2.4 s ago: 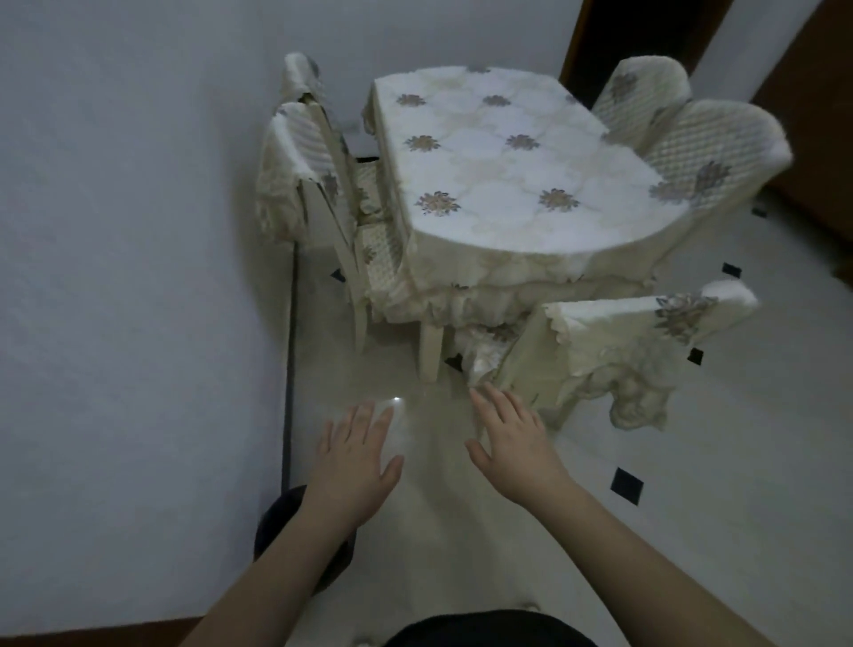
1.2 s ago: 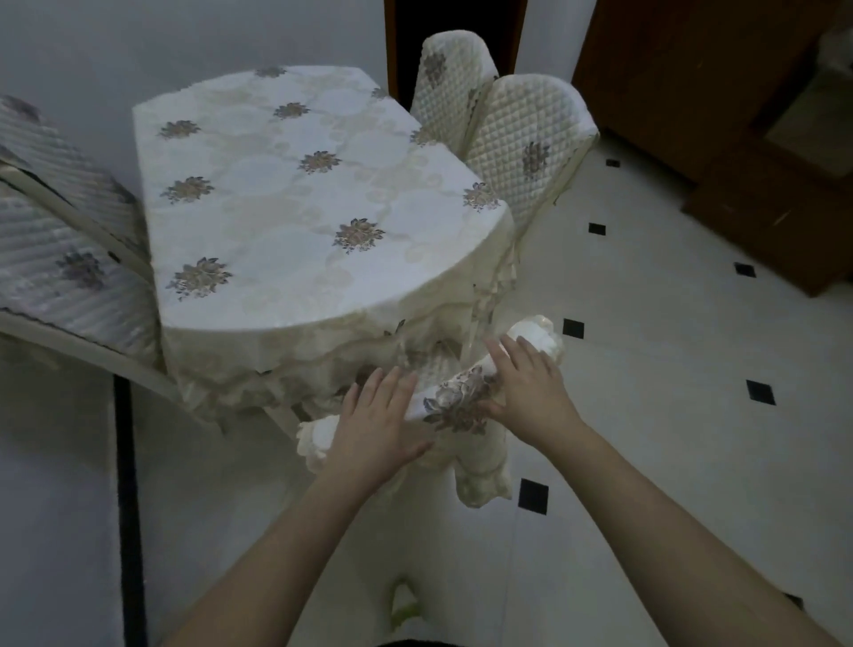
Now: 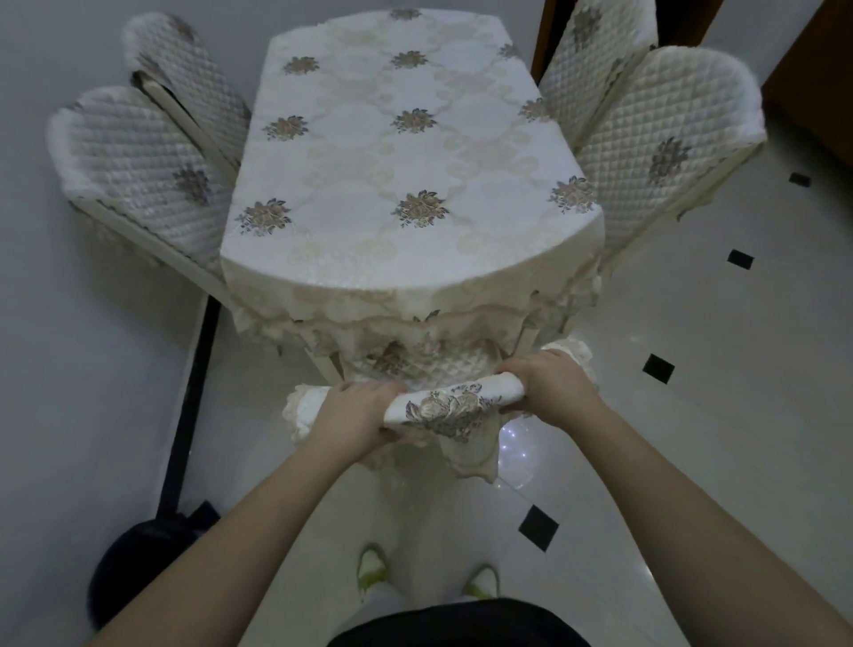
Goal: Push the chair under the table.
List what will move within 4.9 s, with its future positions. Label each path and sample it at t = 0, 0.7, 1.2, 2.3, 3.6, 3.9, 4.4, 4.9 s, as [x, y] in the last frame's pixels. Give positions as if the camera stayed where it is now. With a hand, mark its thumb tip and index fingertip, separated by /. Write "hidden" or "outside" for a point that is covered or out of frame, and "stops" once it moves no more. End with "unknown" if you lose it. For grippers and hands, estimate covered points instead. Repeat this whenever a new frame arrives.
dining chair with quilted floral cover: [443, 411] [415, 428] [427, 443] [432, 415] [380, 422] stops
left hand: [396, 432]/[403, 394] [323, 448]/[328, 425] [334, 464]/[343, 443] [349, 422]/[352, 407] [696, 353]/[671, 321] [799, 310]/[759, 277] [765, 212]/[743, 187] [786, 122]/[768, 103]
right hand: [500, 412]/[500, 382] [464, 436]/[468, 402] [482, 452]/[487, 421] [499, 414]/[499, 382] [815, 388]/[848, 334] outside outside outside

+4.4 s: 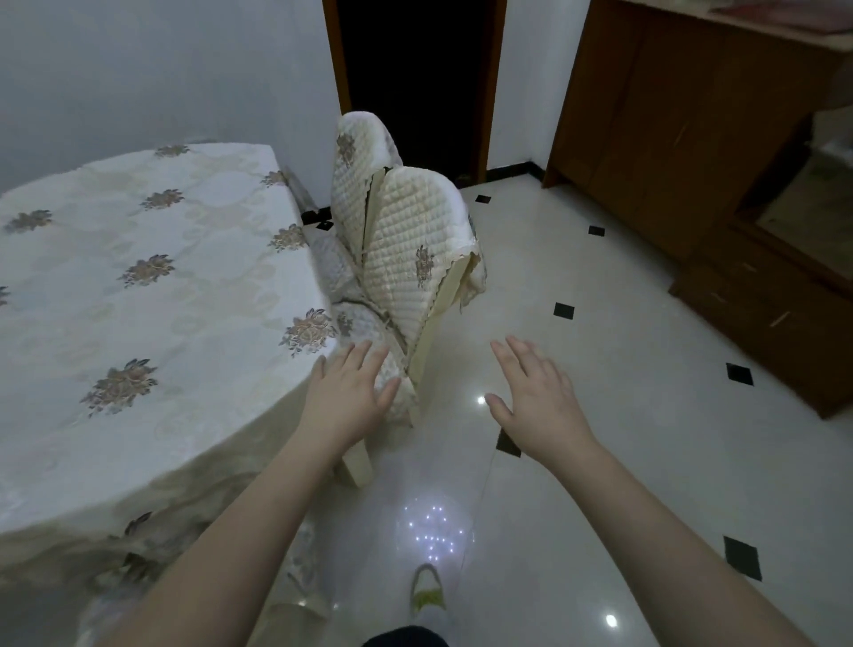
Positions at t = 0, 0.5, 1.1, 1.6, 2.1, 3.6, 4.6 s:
dining chair with quilted floral cover: [416, 260] [416, 260] [416, 260] [416, 260] [416, 260] [422, 273] [441, 270]
left hand: [395, 374]/[384, 341] [435, 257]/[424, 237] [483, 198]/[465, 187] [439, 186]/[415, 188] [421, 188]/[397, 199] [447, 240]/[443, 245] [468, 244]/[466, 245]
right hand: [489, 392]/[498, 340] [505, 276]/[511, 237] [532, 200]/[527, 173] [467, 180]/[451, 158] [438, 171]/[412, 162] [417, 192]/[406, 199] [435, 183]/[432, 193]

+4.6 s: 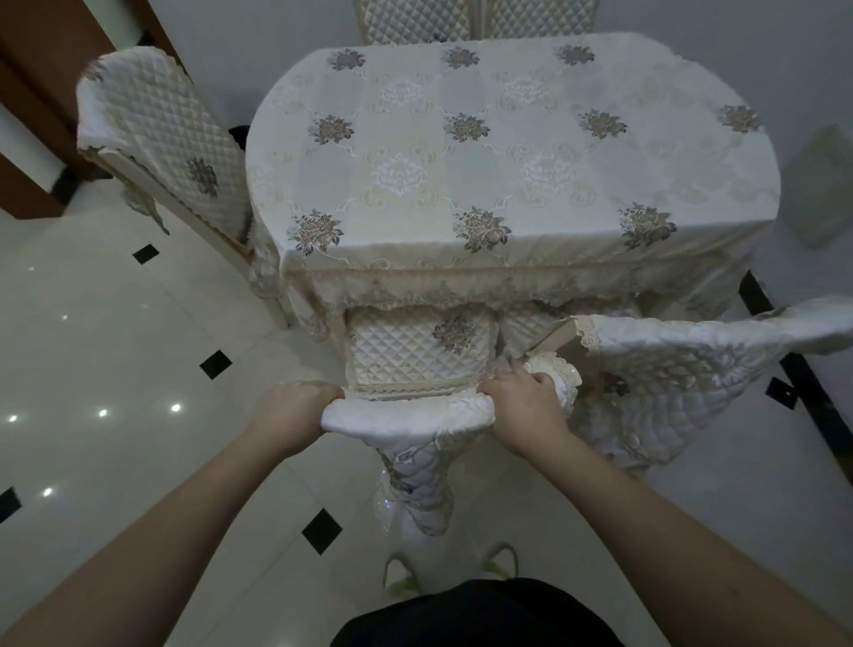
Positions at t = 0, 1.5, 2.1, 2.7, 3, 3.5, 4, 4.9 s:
dining chair with quilted floral cover: [416, 427] [424, 398] [377, 409] stops
dining chair with quilted floral cover: [693, 360] [693, 360] [693, 360] [696, 352] [693, 355] [714, 378] [697, 379] [684, 377]
left hand: [327, 413]/[334, 413] [344, 434]/[362, 349] [614, 392]/[602, 324] [611, 358]/[621, 319] [610, 339]/[609, 331] [630, 362]/[620, 352] [579, 384]/[555, 330] [588, 378]/[581, 325]
right hand: [501, 408]/[482, 398] [501, 406]/[496, 341] [711, 383]/[720, 314] [773, 342]/[761, 333] [787, 336]/[758, 329] [800, 362]/[766, 342] [769, 375]/[736, 344] [725, 366]/[693, 346]

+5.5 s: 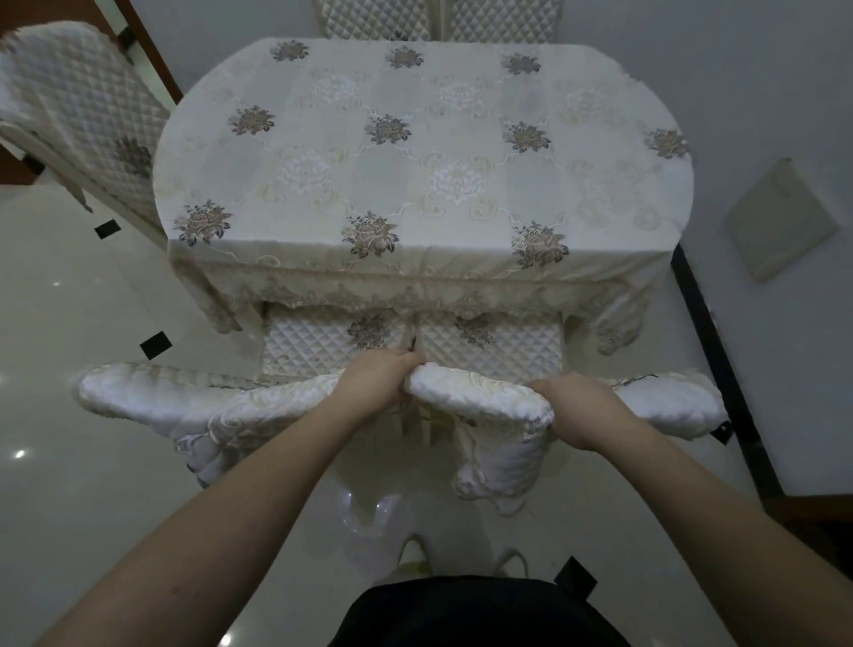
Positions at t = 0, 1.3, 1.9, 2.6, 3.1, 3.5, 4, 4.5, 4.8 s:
dining chair with quilted floral cover: [504, 414] [523, 424] [530, 419] [548, 416] [463, 388] stops
left hand: [411, 391]/[420, 366] [414, 383]/[423, 364] [422, 387]/[426, 364] [501, 430]/[517, 375] [672, 408]/[643, 388] [787, 415]/[763, 383] outside/[820, 301] outside/[830, 169] outside/[835, 108]
right hand: [537, 408]/[519, 391] [670, 408]/[650, 401] [680, 401]/[655, 389] [647, 424]/[647, 383] [733, 443]/[742, 391] outside outside outside outside

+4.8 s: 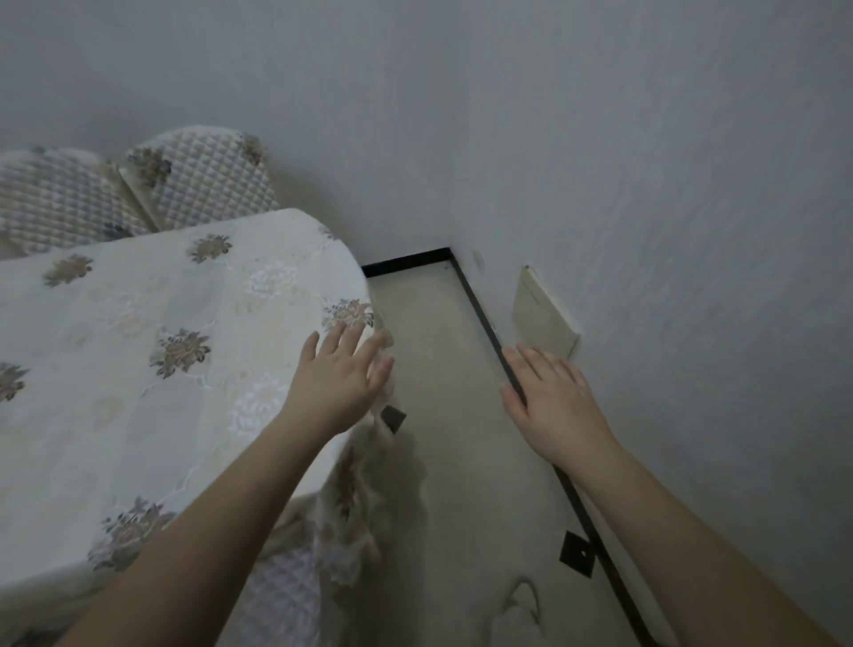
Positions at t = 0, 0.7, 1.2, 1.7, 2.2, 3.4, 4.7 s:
left hand: [387, 357]/[382, 327] [376, 243]/[358, 232] [337, 173]/[325, 171] [338, 143]/[320, 145] [275, 141]/[258, 146] [211, 125]/[190, 132] [164, 129]/[163, 146]
right hand: [506, 384]/[510, 352] [446, 224]/[442, 210] [408, 164]/[407, 160] [383, 129]/[376, 123] [316, 116]/[309, 119] [217, 109]/[197, 103] [206, 139]/[195, 147]

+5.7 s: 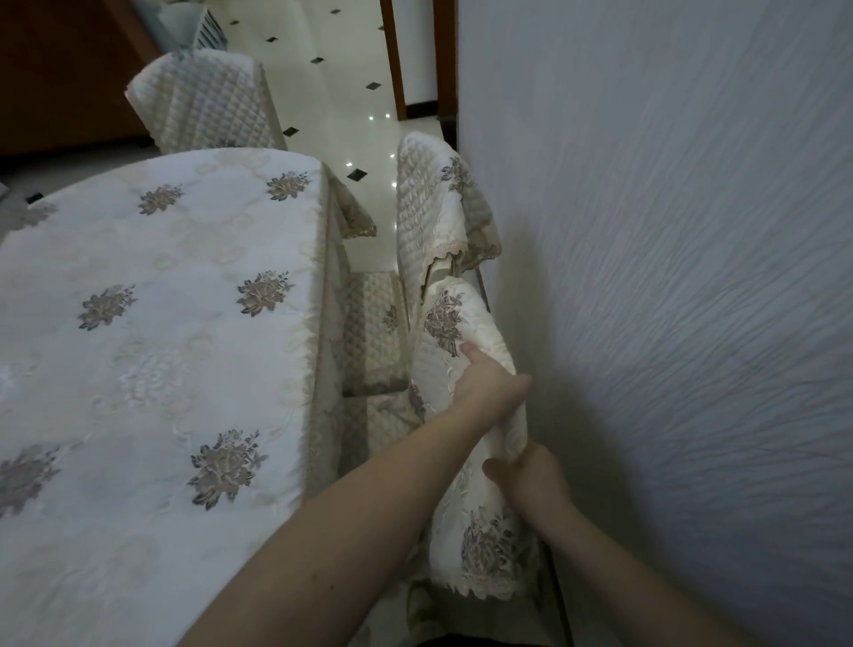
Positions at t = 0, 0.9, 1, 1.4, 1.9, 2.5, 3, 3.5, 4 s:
dining chair with quilted floral cover: [467, 420] [481, 417] [482, 417] [484, 411] [484, 410] [485, 408] [475, 411] stops
left hand: [520, 378]/[456, 343] [535, 370]/[462, 330] [538, 368]/[463, 330] [539, 359]/[465, 324] [538, 361]/[464, 326] [486, 369]/[472, 348] [376, 372]/[380, 349] [344, 366]/[346, 333] [412, 325]/[407, 296]
right hand: [486, 463]/[501, 468] [502, 449]/[514, 455] [504, 447]/[517, 453] [508, 437]/[522, 446] [506, 438]/[520, 444] [498, 423]/[528, 399] [458, 402]/[487, 355] [419, 384]/[438, 338] [462, 309]/[478, 274]

